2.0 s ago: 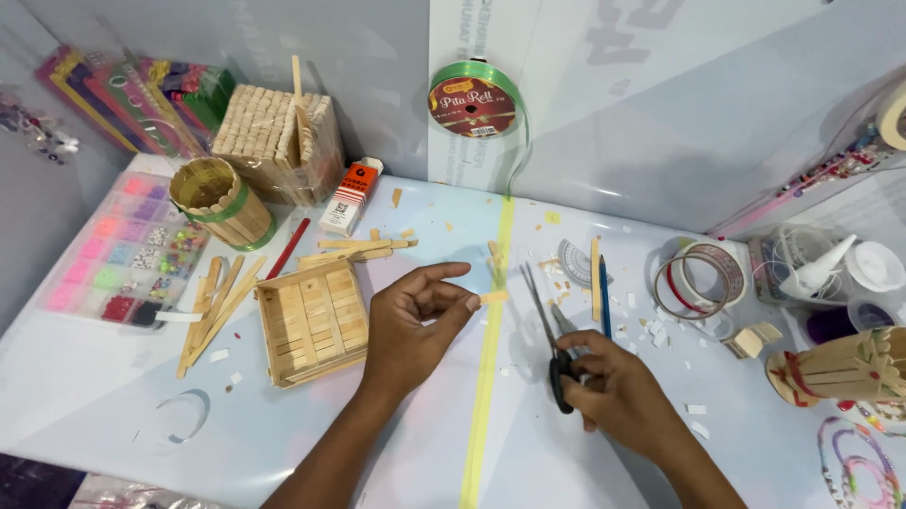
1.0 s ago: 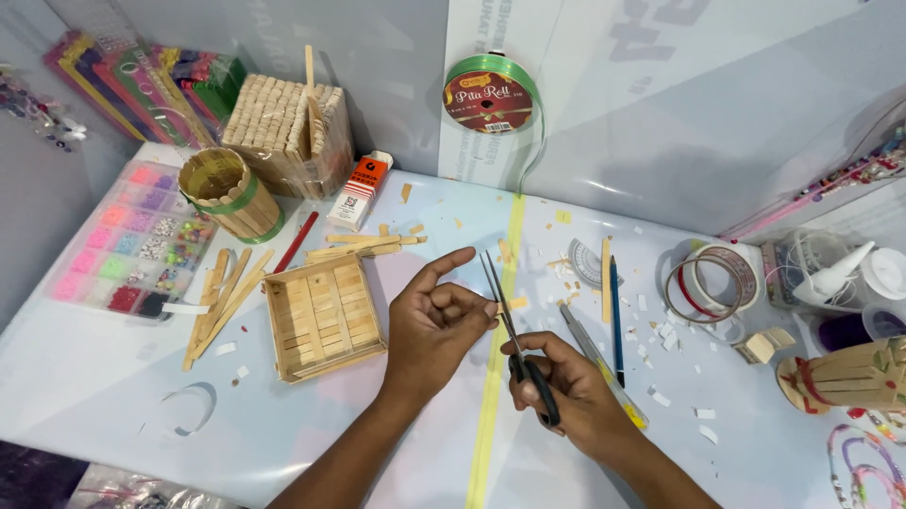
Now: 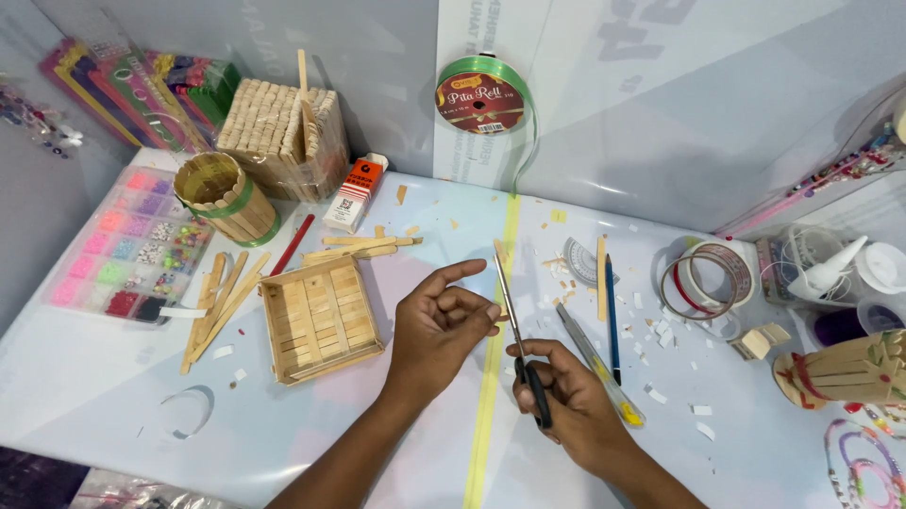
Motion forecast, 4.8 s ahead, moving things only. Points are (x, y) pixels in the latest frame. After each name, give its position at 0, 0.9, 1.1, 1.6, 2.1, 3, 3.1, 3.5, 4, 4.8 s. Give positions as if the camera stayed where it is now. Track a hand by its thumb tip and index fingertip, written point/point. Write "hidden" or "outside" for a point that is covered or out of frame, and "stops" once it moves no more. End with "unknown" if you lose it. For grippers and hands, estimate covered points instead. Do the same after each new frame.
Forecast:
black-handled scissors: (522, 356) (563, 363) (567, 370) (571, 378) (594, 330) (601, 335) (602, 334) (598, 338) (538, 367) (533, 364)
small popsicle stick piece: (501, 318) hidden hidden hidden hidden hidden hidden (559, 356) (519, 313) (521, 314)
left hand: (496, 308)/(484, 267) (489, 332)/(500, 281) (520, 349)/(515, 347) (516, 341)/(523, 334) (491, 315)/(496, 307) (550, 350)/(563, 349) (549, 349)/(567, 351) (560, 360)/(557, 362) (509, 312)/(514, 309) (516, 315)/(518, 315)
right hand: (517, 389)/(507, 351) (596, 385)/(536, 373) (610, 390)/(545, 388) (620, 399)/(549, 403) (597, 352)/(574, 331) (570, 355)/(581, 330) (573, 355)/(585, 331) (564, 360)/(583, 331) (527, 397)/(516, 369) (523, 397)/(512, 366)

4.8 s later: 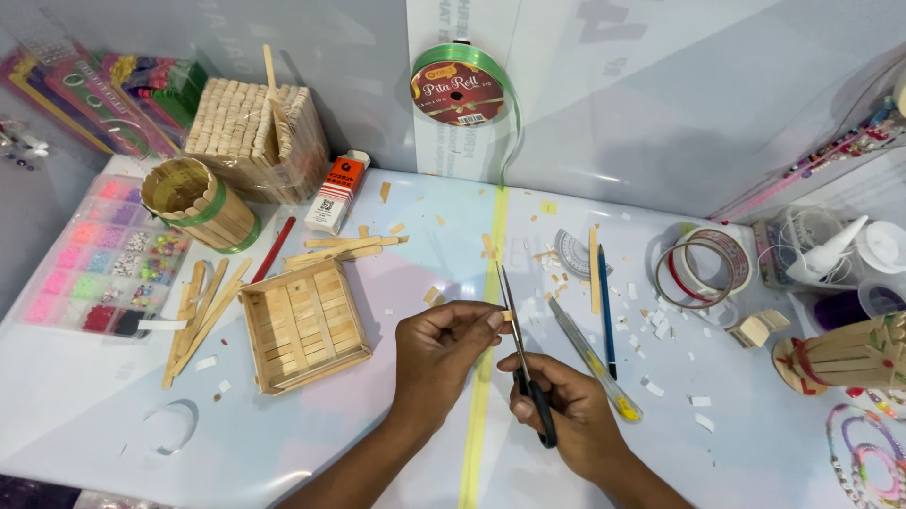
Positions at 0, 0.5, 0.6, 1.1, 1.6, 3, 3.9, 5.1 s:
left hand: (501, 317)/(505, 316) (501, 316)/(504, 315) (500, 316)/(503, 315) (498, 315)/(502, 316) (493, 315)/(497, 313) (488, 310)/(471, 273) stops

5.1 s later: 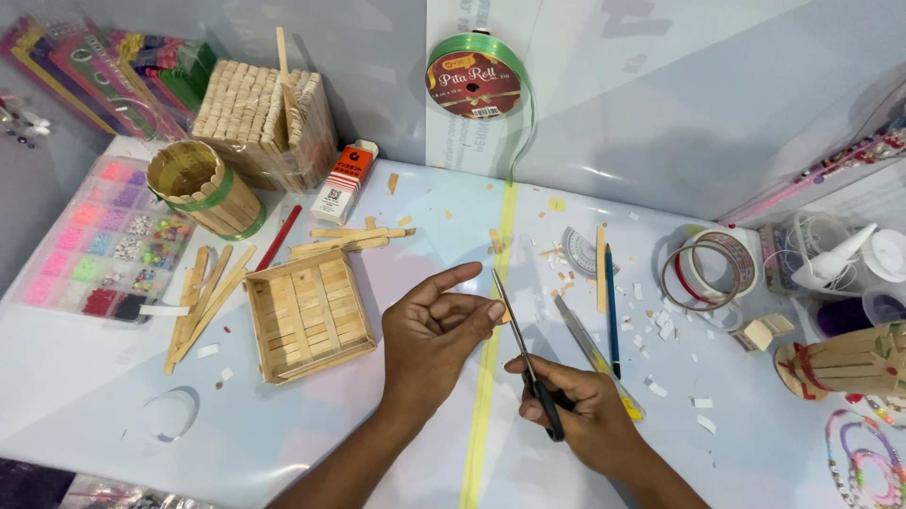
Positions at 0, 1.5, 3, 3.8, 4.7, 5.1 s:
black-handled scissors: (529, 365) (572, 336) (591, 318) (594, 349) (573, 358) (571, 351)
small popsicle stick piece: (504, 315) (465, 272) (484, 287) stops
left hand: (501, 308)/(481, 268) (457, 271)/(462, 251) (466, 319)/(463, 331) (501, 327)/(504, 329) (539, 372)/(532, 380) (524, 346)/(524, 351)
right hand: (523, 404)/(509, 367) (558, 367)/(546, 331) (591, 344)/(608, 300) (597, 353)/(614, 325) (584, 356)/(581, 335) (580, 351)/(577, 328)

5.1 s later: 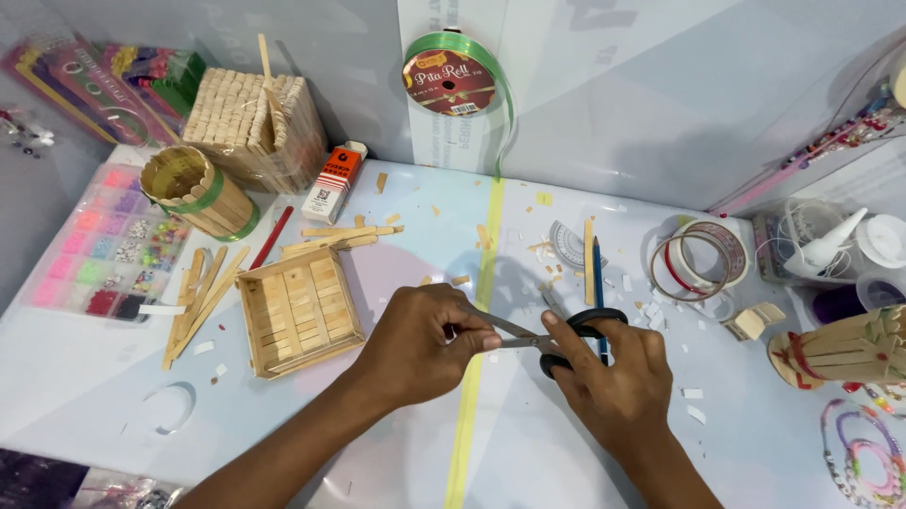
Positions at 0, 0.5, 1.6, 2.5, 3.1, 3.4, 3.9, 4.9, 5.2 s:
black-handled scissors: (549, 342) (554, 333) (550, 334) (581, 336) (586, 330) (581, 325) (577, 321) (603, 313) (599, 331)
left hand: (498, 337)/(498, 341) (481, 310)/(478, 329) (499, 347)/(496, 348) (477, 312)/(477, 329) (486, 329)/(488, 316) (488, 329)/(483, 313) (487, 317)/(494, 321) (500, 366)/(532, 367) (487, 324)/(503, 306)
right hand: (560, 342)/(553, 318) (576, 337)/(569, 314) (561, 341)/(565, 315) (589, 340)/(610, 317) (587, 329)/(615, 310) (576, 331)/(611, 303) (572, 329)/(603, 299) (625, 332)/(638, 296) (610, 342)/(628, 312)

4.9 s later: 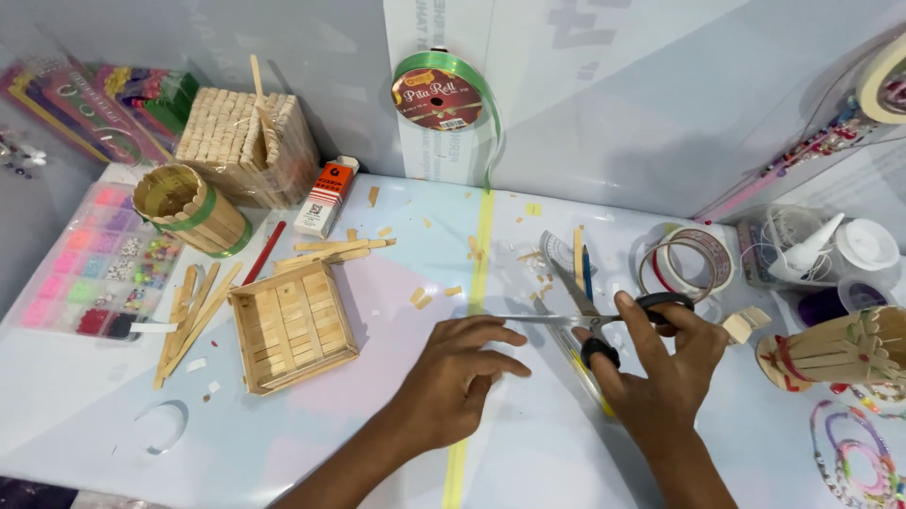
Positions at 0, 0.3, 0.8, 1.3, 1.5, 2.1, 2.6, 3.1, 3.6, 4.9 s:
black-handled scissors: (592, 320) (588, 338) (557, 350) (547, 350) (548, 347) (542, 352) (543, 350) (549, 344) (557, 348) (561, 343)
small popsicle stick piece: hidden hidden hidden hidden hidden hidden (456, 375) (446, 357) (460, 352) hidden
left hand: (492, 374)/(523, 375) (477, 333)/(492, 315) (519, 368)/(521, 355) (509, 365)/(495, 365) (509, 356)/(490, 360) (499, 361)/(485, 368) (501, 364)/(495, 365) (501, 364)/(486, 361) (506, 362)/(501, 368) (516, 368)/(523, 345)
right hand: (613, 339)/(624, 302) (600, 349)/(615, 318) (568, 356)/(575, 327) (555, 359)/(559, 324) (554, 355)/(560, 321) (551, 365)/(551, 327) (550, 366)/(558, 323) (556, 360)/(567, 321) (570, 360)/(574, 328) (571, 353)/(576, 319)

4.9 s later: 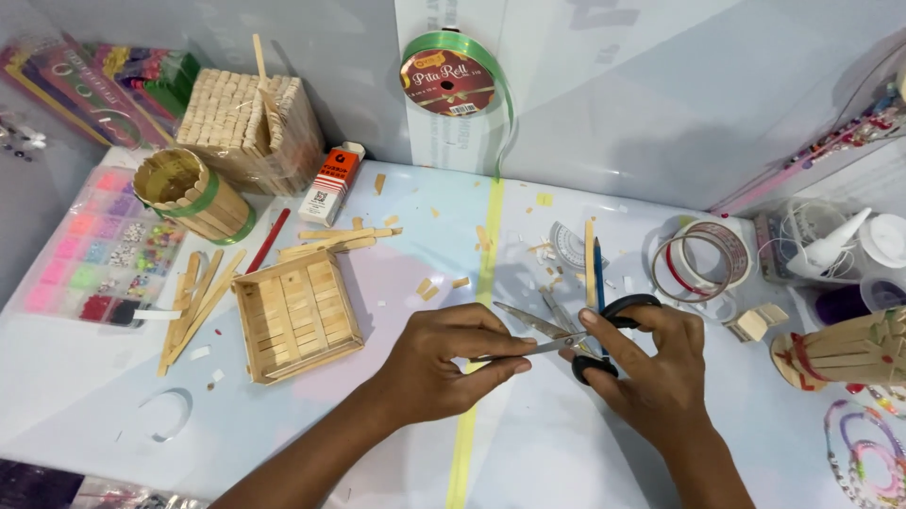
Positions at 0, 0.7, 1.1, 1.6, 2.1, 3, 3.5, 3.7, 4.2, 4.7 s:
black-handled scissors: (572, 339) (566, 324) (603, 293) (606, 302) (605, 304) (604, 305) (596, 306) (587, 310) (578, 320) (585, 336)
left hand: (527, 366)/(534, 343) (504, 328)/(516, 331) (453, 296)/(467, 285) (469, 357)/(462, 340) (461, 343)/(472, 347) (445, 288)/(439, 296) (447, 294)/(448, 304) (471, 291)/(476, 267) (474, 299)/(478, 275) (541, 375)/(559, 373)
right hand: (581, 349)/(589, 315) (571, 342)/(582, 302) (607, 324)/(627, 276) (598, 328)/(614, 301) (590, 328)/(610, 302) (585, 334)/(610, 302) (578, 339)/(600, 301) (567, 346)/(592, 303) (552, 358)/(568, 314) (555, 368)/(558, 330)

